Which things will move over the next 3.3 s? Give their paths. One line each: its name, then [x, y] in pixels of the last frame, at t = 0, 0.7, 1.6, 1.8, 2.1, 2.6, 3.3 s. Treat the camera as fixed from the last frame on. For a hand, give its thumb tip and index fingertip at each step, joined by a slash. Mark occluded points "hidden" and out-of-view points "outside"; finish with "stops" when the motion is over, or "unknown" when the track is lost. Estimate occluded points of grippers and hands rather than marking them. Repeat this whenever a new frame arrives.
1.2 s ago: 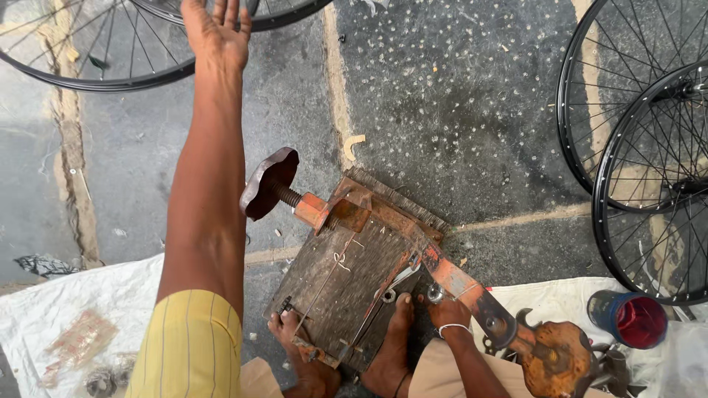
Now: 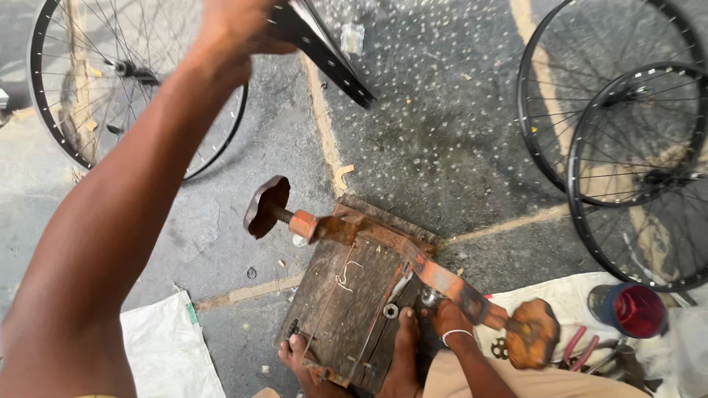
black spoked bicycle wheel: [310, 33] [427, 190] [380, 263] [372, 274] [381, 317] [377, 310] [370, 323]
left hand: outside [412, 253]/[376, 222] [360, 306]/[359, 267] [351, 300]/[366, 289] [361, 357]/[374, 326] [367, 348]/[381, 313] [362, 333]/[376, 306]
right hand: [418, 308]/[437, 305] [556, 247]/[552, 245] outside outside outside outside [551, 342]/[533, 309]

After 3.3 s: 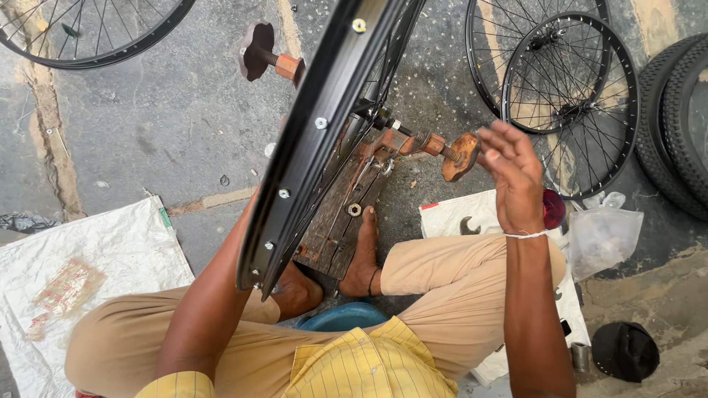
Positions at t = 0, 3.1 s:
black spoked bicycle wheel: [345, 107] [309, 110]
left hand: [339, 115]/[350, 110] [168, 9]/[172, 10]

